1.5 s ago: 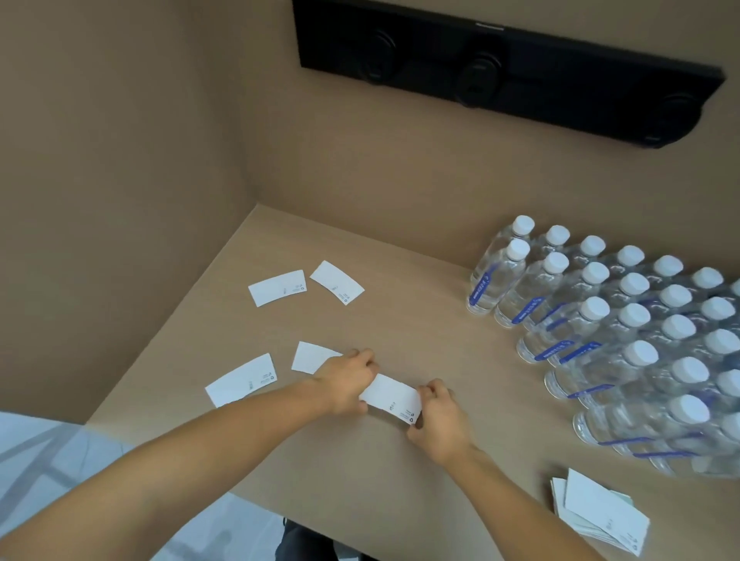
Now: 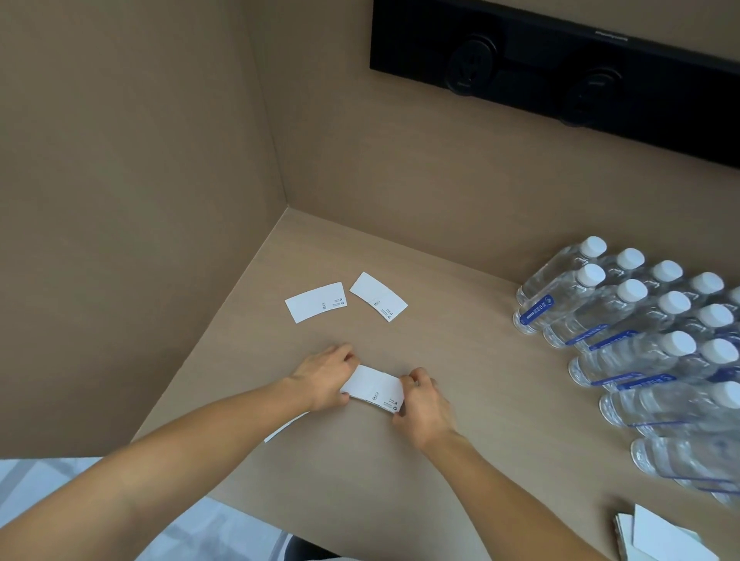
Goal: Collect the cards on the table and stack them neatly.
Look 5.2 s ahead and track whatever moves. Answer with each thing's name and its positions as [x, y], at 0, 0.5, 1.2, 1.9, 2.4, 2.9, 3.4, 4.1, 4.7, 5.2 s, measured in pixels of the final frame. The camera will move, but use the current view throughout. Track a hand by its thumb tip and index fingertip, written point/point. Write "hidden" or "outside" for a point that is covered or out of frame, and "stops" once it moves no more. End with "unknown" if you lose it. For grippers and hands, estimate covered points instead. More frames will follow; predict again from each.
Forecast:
white curved card: [283, 428] [283, 428] [286, 408] [280, 412] [281, 408] [300, 395] [357, 381] [374, 382] [370, 386] [371, 388]
left hand: [347, 388]/[350, 363] [345, 389]/[350, 360] [276, 406]/[271, 385] [262, 434]/[250, 408] [260, 431]/[251, 408] [273, 415]/[268, 392] [328, 396]/[328, 370] [344, 389]/[346, 366] [341, 392]/[344, 368] [341, 396]/[345, 373]
right hand: [400, 409]/[403, 387] [398, 409]/[402, 384] [336, 406]/[337, 382] [319, 404]/[304, 379] [323, 402]/[308, 382] [336, 398]/[331, 377] [385, 397]/[388, 373] [399, 406]/[407, 382] [396, 408]/[402, 384] [399, 408]/[401, 387]

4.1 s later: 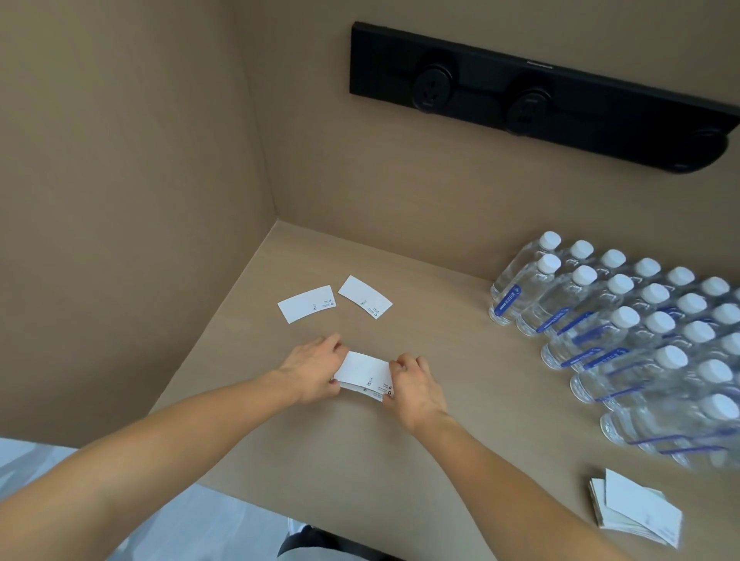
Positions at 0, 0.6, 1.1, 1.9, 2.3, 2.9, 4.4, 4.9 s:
white curved card: [364, 371] [361, 377] [362, 381] [366, 392] stops
white curved card: [306, 303] [306, 303] [306, 303] [306, 303] [309, 302] [306, 311] [369, 370] [365, 377]
left hand: [336, 378]/[338, 357] [333, 382]/[336, 361] [334, 387]/[337, 367] [303, 339]/[297, 324] [289, 322]/[284, 304] [294, 319]/[284, 304] [349, 377]/[346, 357] [345, 383]/[342, 358]
right hand: [388, 389]/[394, 369] [386, 393]/[390, 372] [388, 395]/[390, 376] [358, 337]/[360, 324] [340, 310]/[336, 297] [336, 300]/[326, 290] [393, 386]/[398, 365] [387, 391]/[392, 367]

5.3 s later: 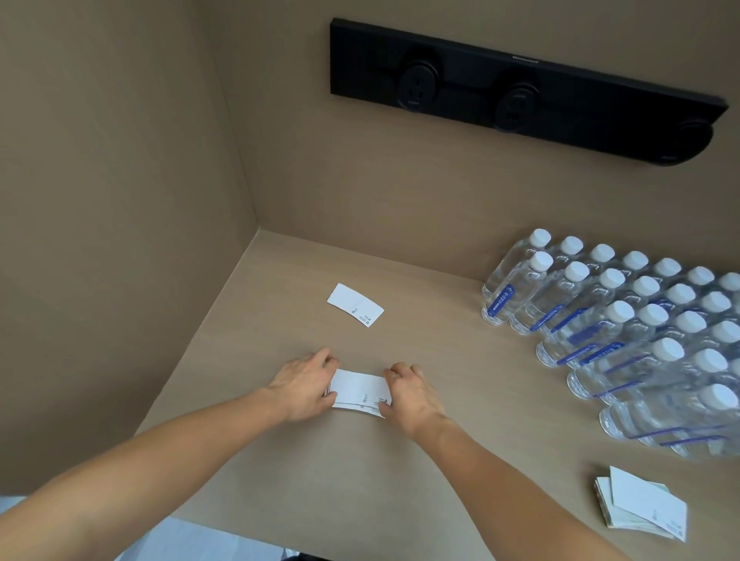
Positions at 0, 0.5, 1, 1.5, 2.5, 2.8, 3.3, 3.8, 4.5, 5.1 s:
white curved card: [355, 304] [355, 304] [357, 304] [356, 316] [359, 371] [361, 381] [361, 386] [357, 387] stops
left hand: [335, 389]/[332, 368] [335, 352]/[332, 335] [332, 314]/[336, 297] [322, 311]/[343, 291] [337, 381]/[335, 357] [339, 390]/[337, 366] [340, 397]/[338, 364] [340, 403]/[344, 369] [349, 372]/[326, 372] [335, 368]/[325, 366]
right hand: [382, 398]/[388, 376] [376, 362]/[382, 346] [372, 328]/[375, 315] [370, 326]/[376, 312] [386, 388]/[386, 363] [387, 398]/[388, 374] [384, 402]/[389, 367] [373, 410]/[375, 370] [372, 395]/[387, 376] [374, 391]/[384, 386]

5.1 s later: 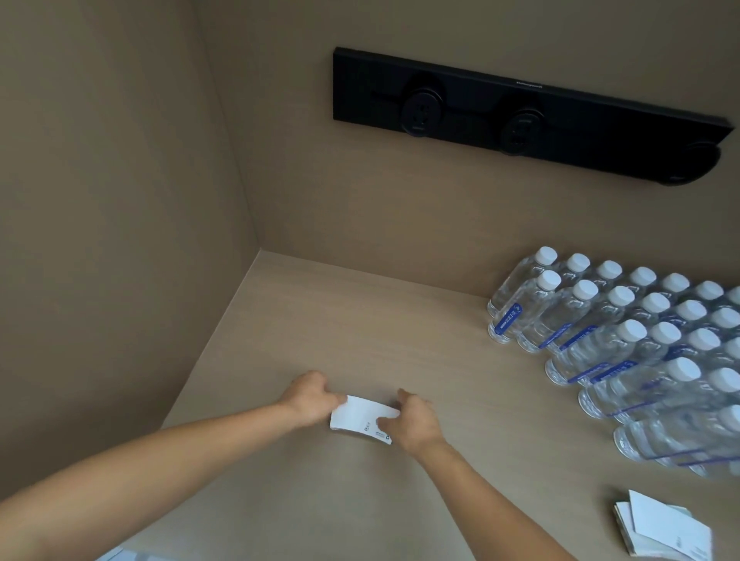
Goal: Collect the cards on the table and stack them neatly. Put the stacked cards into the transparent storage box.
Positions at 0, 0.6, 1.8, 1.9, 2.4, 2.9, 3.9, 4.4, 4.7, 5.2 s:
white curved card: [363, 418] [359, 416] [689, 553] [698, 548] [685, 527] [673, 525] [659, 524] [655, 526] [658, 533] [667, 542]
stack of white cards: [665, 527] [665, 527] [665, 527] [665, 527] [665, 527] [665, 527] [664, 548] [659, 548] [660, 545] [668, 554]
left hand: [342, 395]/[331, 392] [338, 421]/[339, 403] [650, 555]/[642, 514] [666, 555]/[651, 507] [667, 544]/[646, 498] [670, 548]/[630, 468] outside/[637, 500] [638, 543]/[631, 499] [627, 533]/[637, 502] outside/[650, 513]
right hand: [383, 418]/[393, 412] [394, 428]/[386, 408] outside outside/[720, 554] outside/[703, 523] [708, 560]/[692, 498] outside/[665, 494] [692, 551]/[669, 505] [698, 559]/[677, 521] outside/[685, 530]

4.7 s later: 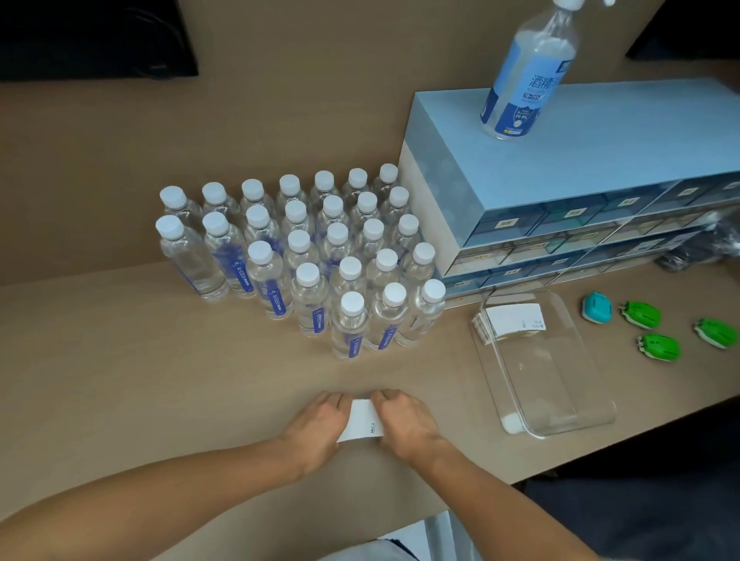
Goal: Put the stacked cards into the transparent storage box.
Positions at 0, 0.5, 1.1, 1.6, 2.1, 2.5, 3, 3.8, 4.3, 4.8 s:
white curved card: [362, 419] [367, 424] [360, 425] [363, 427] [444, 395] [541, 347] [540, 358] [523, 368] [522, 370] [534, 365]
stack of white cards: [362, 429] [367, 435] [360, 435] [363, 436] [461, 411] [582, 363] [578, 366] [554, 366] [550, 366] [574, 373]
left hand: [337, 433]/[348, 399] [351, 453]/[357, 405] [347, 437]/[351, 409] [331, 418]/[347, 404] [414, 410]/[418, 384] [519, 373]/[512, 341] [525, 381]/[513, 353] [500, 379]/[496, 355] [504, 381]/[497, 353] [537, 370]/[514, 345]
right hand: [389, 426]/[377, 401] [392, 436]/[385, 404] [390, 435]/[383, 409] [391, 447]/[386, 418] [466, 420]/[466, 386] [557, 374]/[548, 338] [557, 380]/[549, 353] [546, 374]/[531, 351] [541, 380]/[526, 352] [541, 387]/[534, 345]

